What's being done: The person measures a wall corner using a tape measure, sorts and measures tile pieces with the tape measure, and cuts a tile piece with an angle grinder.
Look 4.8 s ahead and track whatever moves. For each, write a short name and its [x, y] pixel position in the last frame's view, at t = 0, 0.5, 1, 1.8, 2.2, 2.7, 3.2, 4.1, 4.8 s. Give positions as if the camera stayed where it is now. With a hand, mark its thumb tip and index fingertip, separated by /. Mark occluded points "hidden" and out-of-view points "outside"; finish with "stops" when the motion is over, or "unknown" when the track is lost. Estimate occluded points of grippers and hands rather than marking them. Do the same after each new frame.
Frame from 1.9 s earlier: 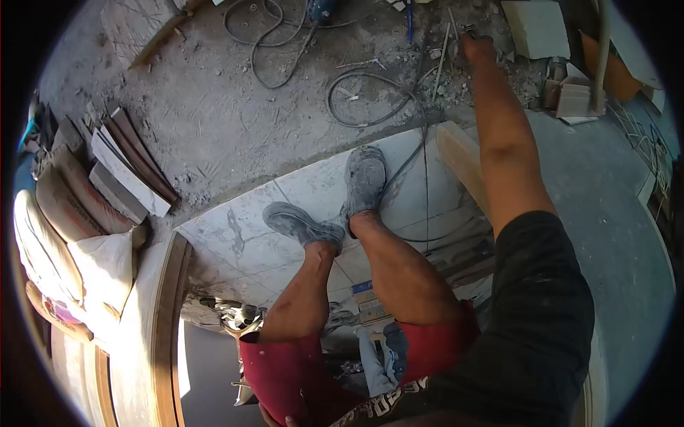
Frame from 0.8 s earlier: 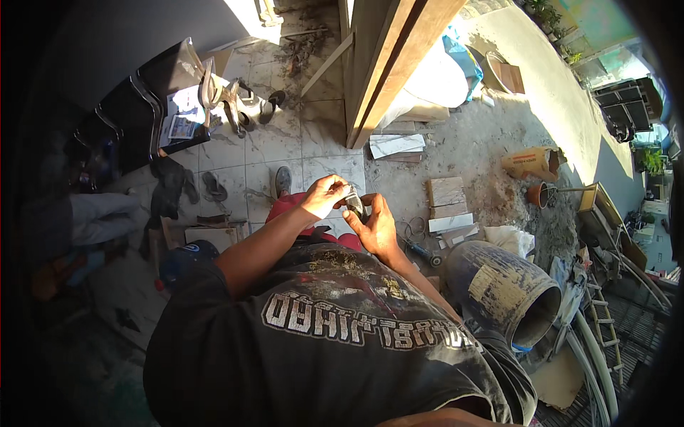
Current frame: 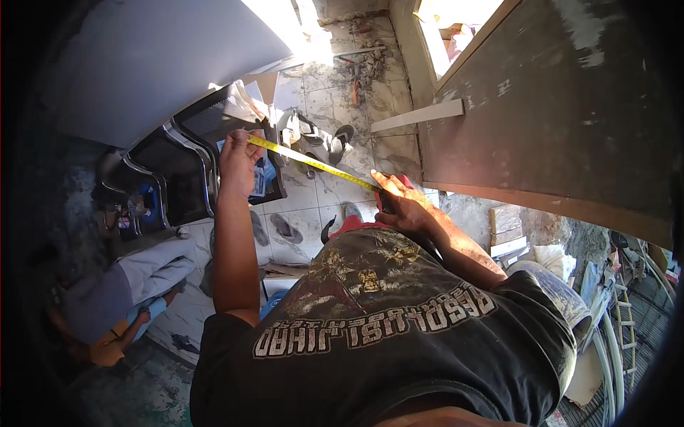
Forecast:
tape measure with yellow blade: [326, 169] [328, 48] [387, 32] [390, 30] [396, 40] stops
left hand: [240, 132]/[245, 133] [219, 25]/[228, 29] [283, 3]/[289, 10] [314, 21]/[317, 26] [361, 39]/[363, 44] [387, 52]/[388, 54] [396, 51]/[394, 52] stops
right hand: [380, 219]/[377, 171] [398, 101]/[393, 84] [391, 65]/[399, 66] [385, 47]/[395, 51] [390, 59]/[397, 61] stops

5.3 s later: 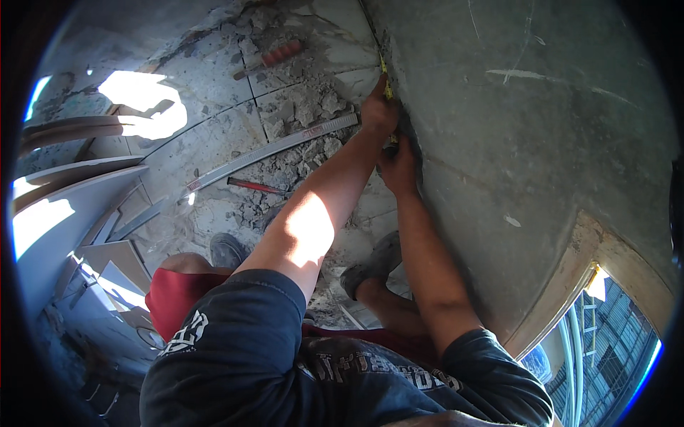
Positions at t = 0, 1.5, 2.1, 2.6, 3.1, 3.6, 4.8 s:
tape measure with yellow blade: [386, 80] [377, 60] [377, 65] [383, 68] stops

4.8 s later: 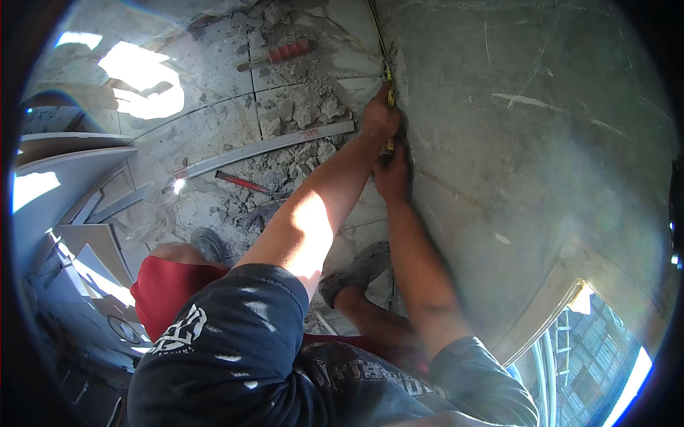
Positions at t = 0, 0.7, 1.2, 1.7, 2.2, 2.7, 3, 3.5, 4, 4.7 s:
tape measure with yellow blade: [389, 80] [388, 80] [389, 82] [389, 84] [389, 85] [389, 83] [389, 83] [389, 84] [370, 87] hidden
left hand: [390, 109]/[386, 82] [390, 111]/[384, 82] [391, 110]/[383, 81] [391, 110]/[382, 82] [392, 110]/[381, 82] [391, 109]/[382, 82] [392, 110]/[383, 83] [391, 106]/[382, 79] [374, 106]/[379, 111] unknown
right hand: [371, 156]/[395, 133] [369, 156]/[392, 134] [373, 154]/[394, 131] [372, 153]/[394, 131] [371, 155]/[394, 131] [371, 155]/[394, 132] [372, 156]/[396, 132] [372, 156]/[395, 133] [354, 195]/[378, 165] unknown

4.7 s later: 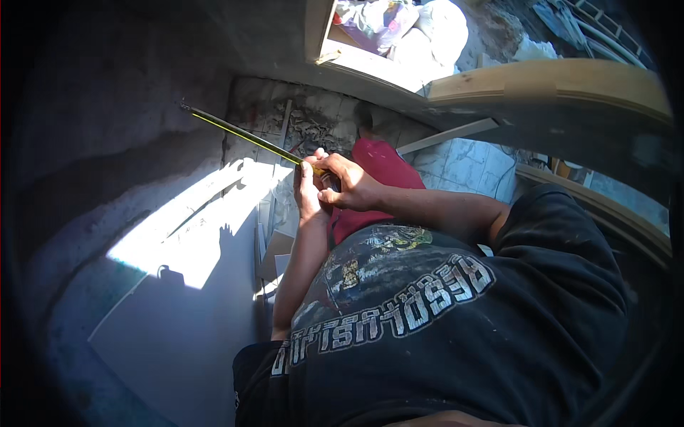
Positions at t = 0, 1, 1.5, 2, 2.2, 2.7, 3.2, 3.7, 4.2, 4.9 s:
tape measure with yellow blade: [267, 145] [509, 191] [547, 186] [568, 145] [570, 131] [576, 124] [561, 87] [557, 85] [533, 82] [524, 97]
left hand: [302, 163]/[314, 158] [488, 202]/[475, 206] [539, 194]/[533, 197] [562, 153]/[558, 157] [567, 146]/[564, 151] [577, 140]/[575, 146] [562, 99]/[560, 103] [559, 99]/[559, 105] [536, 90]/[535, 93] [528, 94]/[526, 94]
right hand: [325, 197]/[317, 164] [533, 223]/[530, 219] [558, 230]/[555, 228] [513, 244]/[508, 247] [510, 244]/[506, 249] [559, 184]/[555, 185] [536, 185]/[530, 186] [548, 158]/[543, 163] [536, 164]/[534, 170] [538, 178]/[538, 180]

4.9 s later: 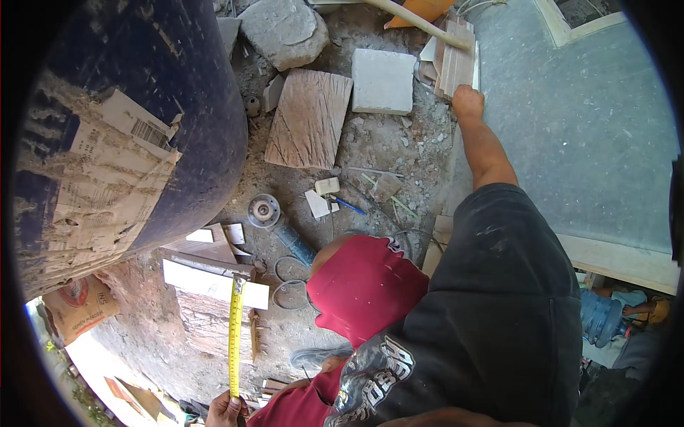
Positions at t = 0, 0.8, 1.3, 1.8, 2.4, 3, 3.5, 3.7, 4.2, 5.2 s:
tape measure with yellow blade: [235, 342] [224, 340] [220, 326] [216, 336] [229, 334] [241, 339] [239, 342] [242, 343] [228, 345] [227, 327]
narrow dirty white tile strip: [456, 64] [475, 43] [477, 87] [446, 123] [449, 125] stops
stained white tile piece: hidden [456, 62] [456, 62] [456, 62] [456, 62] [453, 57] [478, 38] [497, 40] [459, 54] [407, 81]
left hand: [235, 393]/[244, 406] [230, 389]/[239, 401] [225, 379]/[234, 393] [223, 388]/[232, 401] [231, 383]/[239, 396] [235, 390]/[245, 403] [237, 392]/[245, 403] [239, 390]/[247, 402] [232, 391]/[242, 400] [225, 379]/[233, 393]
right hand: [459, 94]/[462, 93] [496, 63]/[497, 62] [512, 80]/[518, 80] [476, 123]/[481, 119] [485, 98]/[487, 99] [449, 84]/[451, 85] [507, 33]/[510, 33] [529, 19]/[535, 17] [520, 18]/[514, 17] [428, 116]/[428, 113]

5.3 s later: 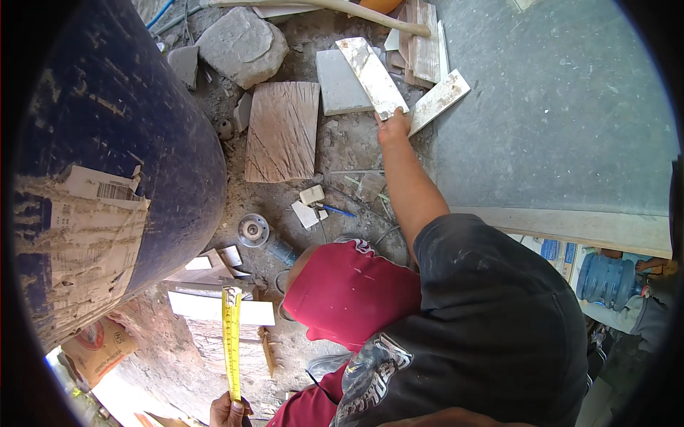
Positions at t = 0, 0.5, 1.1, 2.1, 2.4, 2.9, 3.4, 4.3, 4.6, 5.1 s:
tape measure with yellow blade: [232, 347] [227, 336] [238, 342] [226, 353] [247, 355] [263, 332] [272, 305] [406, 286] [413, 282] [412, 289]
stained white tile piece: [372, 77] [364, 81] [361, 65] stops
long white marble tile with gray and gold veins: [424, 46] [424, 46] [423, 40] [493, 45] [414, 104] [268, 243] [192, 305] [304, 197] [311, 200] [326, 217]
left hand: [237, 397]/[248, 409] [234, 388]/[243, 400] [240, 393]/[249, 406] [233, 401]/[242, 409] [238, 406]/[247, 411] [248, 399]/[254, 407] [268, 385]/[277, 392] [351, 366]/[347, 377] [360, 364]/[362, 373] [367, 370]/[371, 382]
right hand: [399, 108]/[396, 105] [382, 119]/[377, 120] [420, 66]/[424, 64] [549, 89]/[533, 80] [551, 102]/[527, 104] [420, 135]/[382, 152] [349, 240]/[297, 235] [503, 206]/[436, 182] [510, 200]/[438, 173] [515, 217]/[436, 168]

